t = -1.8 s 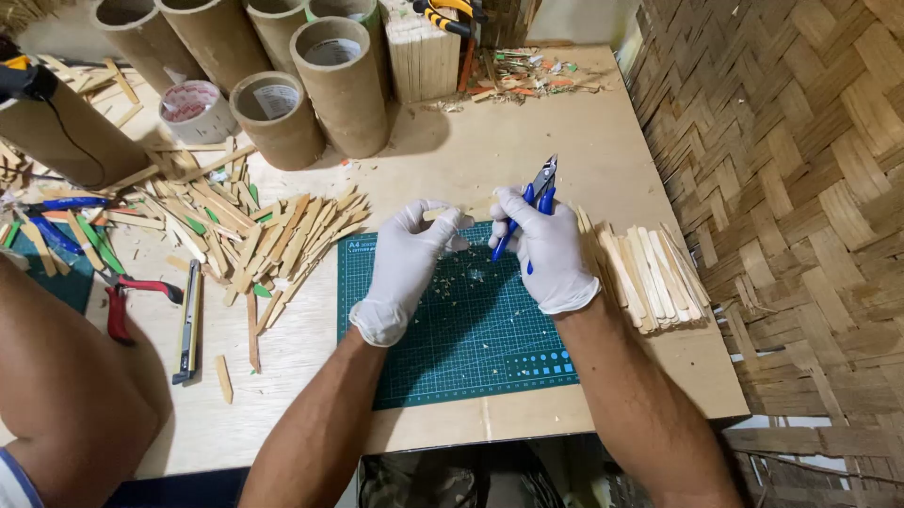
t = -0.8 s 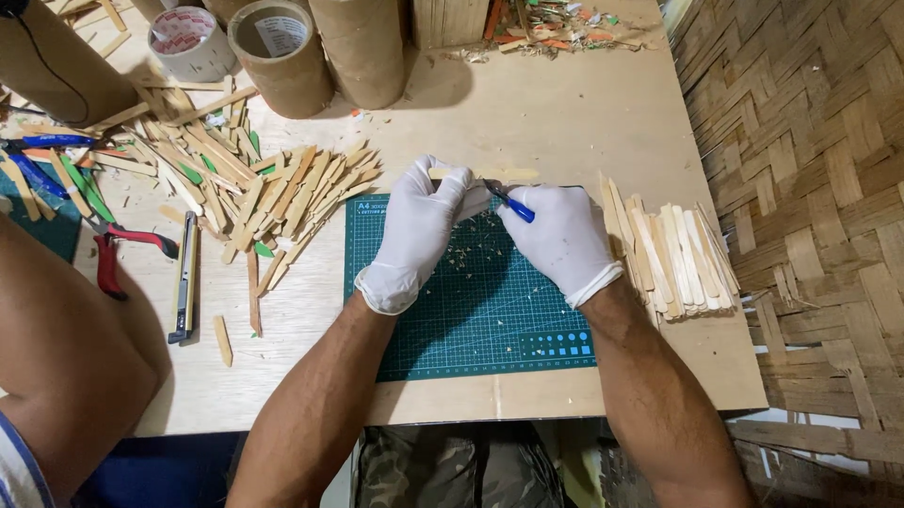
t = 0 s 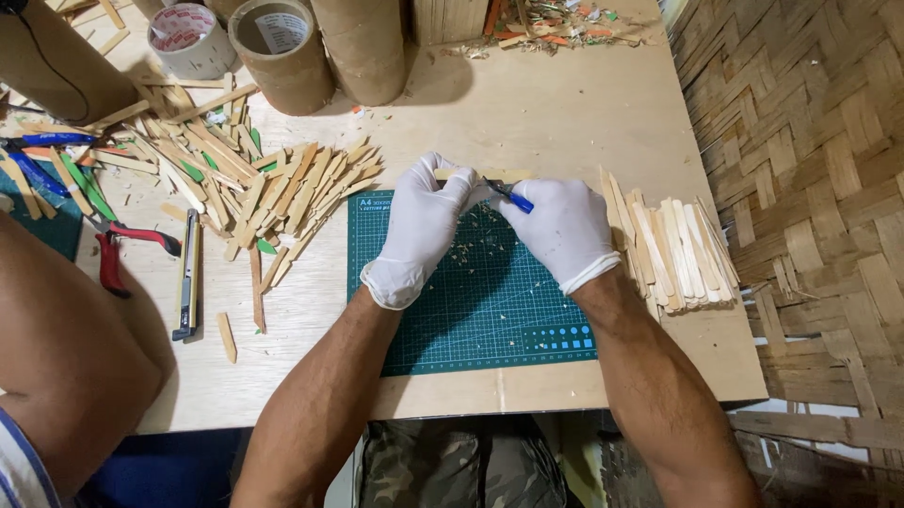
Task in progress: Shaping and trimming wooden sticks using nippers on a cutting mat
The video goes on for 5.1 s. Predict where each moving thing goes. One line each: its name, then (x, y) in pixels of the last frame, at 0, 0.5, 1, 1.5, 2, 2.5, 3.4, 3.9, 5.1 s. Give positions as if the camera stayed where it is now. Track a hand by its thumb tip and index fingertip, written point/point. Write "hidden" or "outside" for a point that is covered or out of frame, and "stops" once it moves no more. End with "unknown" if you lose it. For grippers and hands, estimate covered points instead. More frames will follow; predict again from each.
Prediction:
blue-handled nippers: (514, 198) (513, 198) (510, 198) (559, 168) (549, 172) (531, 178) (573, 156) (583, 160) (498, 196)
notched wooden stick: (483, 175) (486, 175) (468, 155) (481, 171) (474, 155) (456, 141) (526, 166) (532, 164) (492, 128)
left hand: (475, 175)/(468, 180) (469, 175)/(463, 182) (460, 151)/(452, 162) (477, 165)/(471, 173) (497, 179)/(488, 159) (484, 166)/(487, 164) (505, 205)/(513, 194) (500, 200)/(502, 183) (464, 165)/(469, 177)
right hand: (505, 202)/(517, 212) (508, 199)/(527, 219) (492, 200)/(500, 192) (517, 167)/(521, 170) (514, 159)/(514, 163) (487, 170)/(493, 178) (524, 156)/(536, 175) (529, 149)/(540, 168) (483, 193)/(489, 205)

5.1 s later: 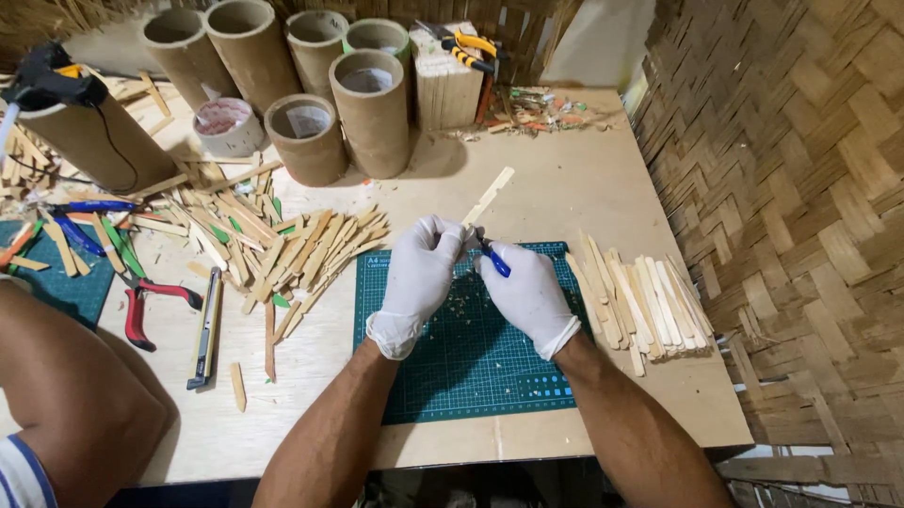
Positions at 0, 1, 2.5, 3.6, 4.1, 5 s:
blue-handled nippers: (493, 257) (494, 264) (487, 265) (563, 225) (547, 226) (503, 265)
notched wooden stick: (486, 200) (487, 203) (491, 211) (512, 231) (489, 220) (480, 236)
left hand: (463, 231)/(468, 241) (463, 237)/(466, 246) (463, 242)/(470, 251) (481, 238)/(483, 236) (464, 228)/(462, 234) (472, 235)/(464, 240)
right hand: (479, 254)/(484, 265) (480, 257)/(493, 290) (483, 260)/(490, 279) (521, 211)/(530, 224) (521, 212)/(516, 223) (487, 261)/(494, 271)

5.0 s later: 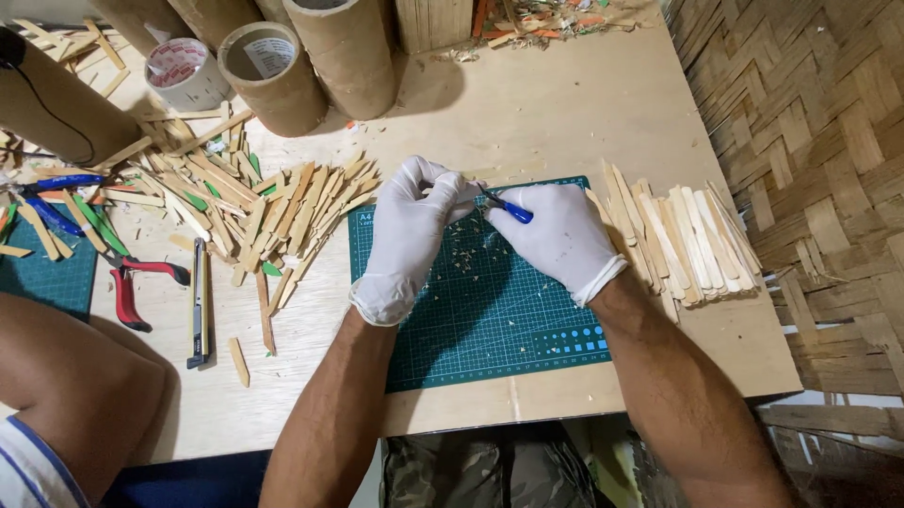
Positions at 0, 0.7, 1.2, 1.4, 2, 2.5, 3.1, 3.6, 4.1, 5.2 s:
blue-handled nippers: (510, 209) (508, 209) (502, 207) (499, 205) (498, 204) (507, 212) (543, 172) (551, 165) (563, 150) (539, 170)
notched wooden stick: (480, 178) (493, 178) (492, 180) (489, 178) (476, 180) (484, 178) (484, 163) (478, 149) (492, 124) (413, 150)
left hand: (470, 177)/(462, 184) (475, 182)/(469, 189) (470, 186)/(465, 194) (465, 189)/(460, 193) (458, 180)/(450, 188) (466, 182)/(460, 189) (452, 173)/(446, 182) (446, 161)/(444, 162) (463, 200)/(420, 116) (445, 168)/(432, 159)
right hand: (491, 207)/(500, 217) (494, 208)/(507, 226) (494, 210)/(509, 229) (493, 206)/(514, 229) (480, 213)/(506, 216) (480, 229)/(516, 246) (517, 172)/(517, 145) (519, 167)/(526, 149) (527, 153)/(544, 135) (500, 158)/(505, 181)

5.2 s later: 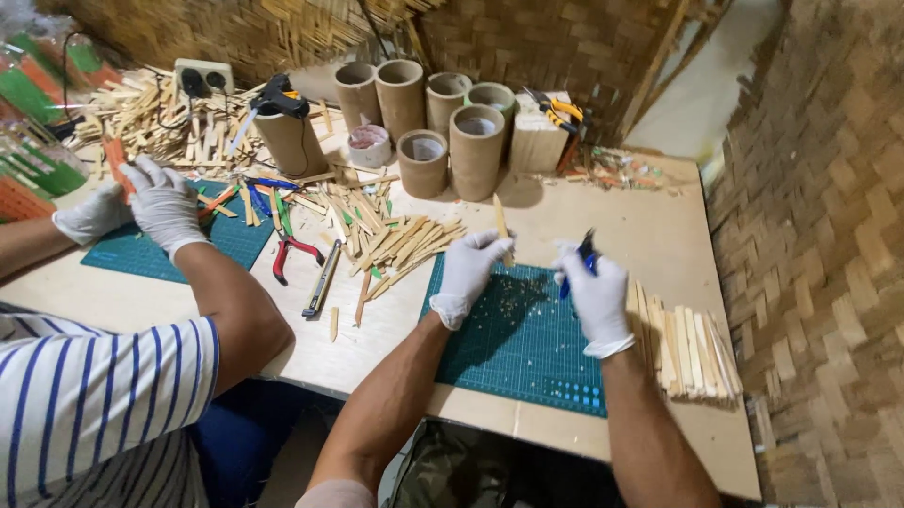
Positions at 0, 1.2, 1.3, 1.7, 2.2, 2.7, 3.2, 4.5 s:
blue-handled nippers: (582, 258) outside (654, 472) (627, 325) (632, 305) (591, 264) (587, 265) (556, 284)
plain wooden stick: hidden hidden hidden hidden hidden (566, 251) (562, 248) (533, 272)
left hand: (519, 242)/(511, 236) (444, 216)/(466, 166) (489, 202)/(483, 210) (504, 239)/(515, 240) (543, 284)/(542, 268) (415, 227)/(414, 219) (403, 220)/(405, 224) (537, 278)/(544, 269)
right hand: (558, 244)/(557, 259) outside/(579, 494) (618, 460)/(615, 456) (629, 336)/(632, 345) (633, 320)/(638, 326) (562, 252)/(561, 250) (558, 259)/(559, 253) (537, 285)/(539, 277)

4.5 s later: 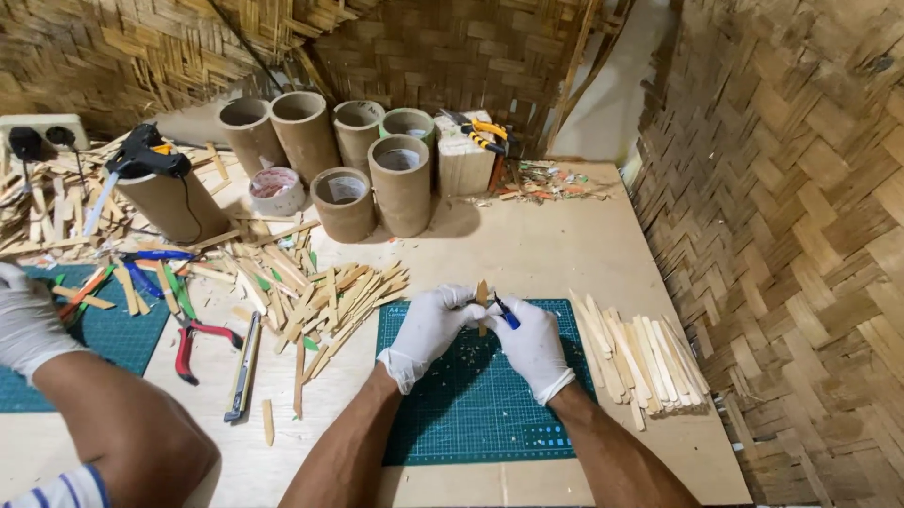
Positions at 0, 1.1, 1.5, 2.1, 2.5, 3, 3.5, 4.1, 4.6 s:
blue-handled nippers: (507, 315) (524, 313) (523, 312) (524, 309) (527, 310) (530, 300) (532, 300) (543, 293) (549, 291)
plain wooden stick: (482, 306) (492, 299) (494, 301) (493, 301) (493, 306) (499, 308) (499, 307) (501, 295) (514, 307)
left hand: (487, 313)/(492, 302) (492, 314)/(498, 311) (495, 318)/(503, 313) (497, 319)/(506, 314) (500, 319)/(510, 308) (502, 325)/(508, 310) (499, 322)/(512, 317) (507, 321)/(513, 308) (519, 336)/(521, 329)
right hand: (488, 319)/(489, 310) (494, 305)/(498, 294) (495, 305)/(501, 296) (495, 307)/(501, 295) (498, 302)/(502, 300) (503, 293)/(506, 294) (502, 294)/(506, 293) (505, 286)/(506, 278) (520, 292)/(516, 295)

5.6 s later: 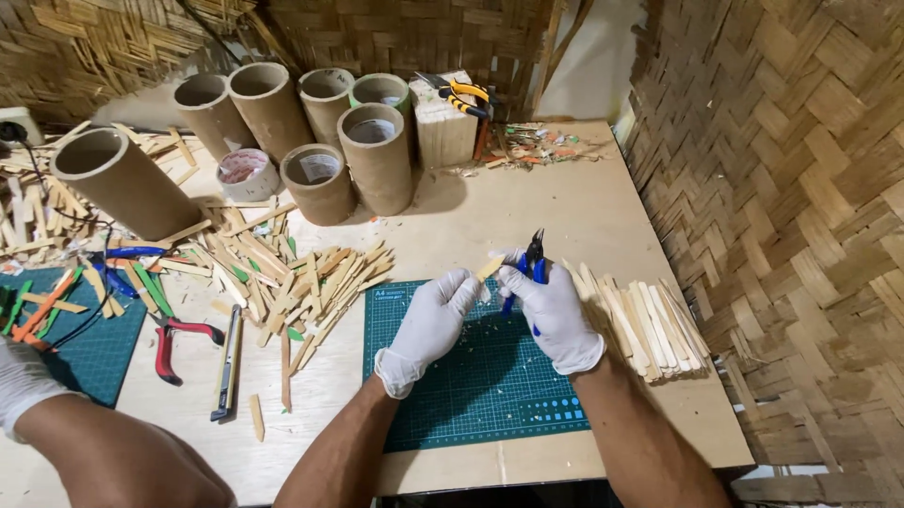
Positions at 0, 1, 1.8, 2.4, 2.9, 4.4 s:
plain wooden stick: (487, 270) (484, 271) (465, 246) (478, 254) (495, 278) (485, 265)
left hand: (483, 282)/(483, 301) (474, 287)/(466, 242) (451, 259)/(458, 269) (457, 270)/(467, 278) (490, 288)/(494, 295) (471, 278)/(474, 271)
right hand: (496, 265)/(495, 261) (509, 254)/(513, 257) (516, 263)/(499, 258) (500, 264)/(501, 253) stops

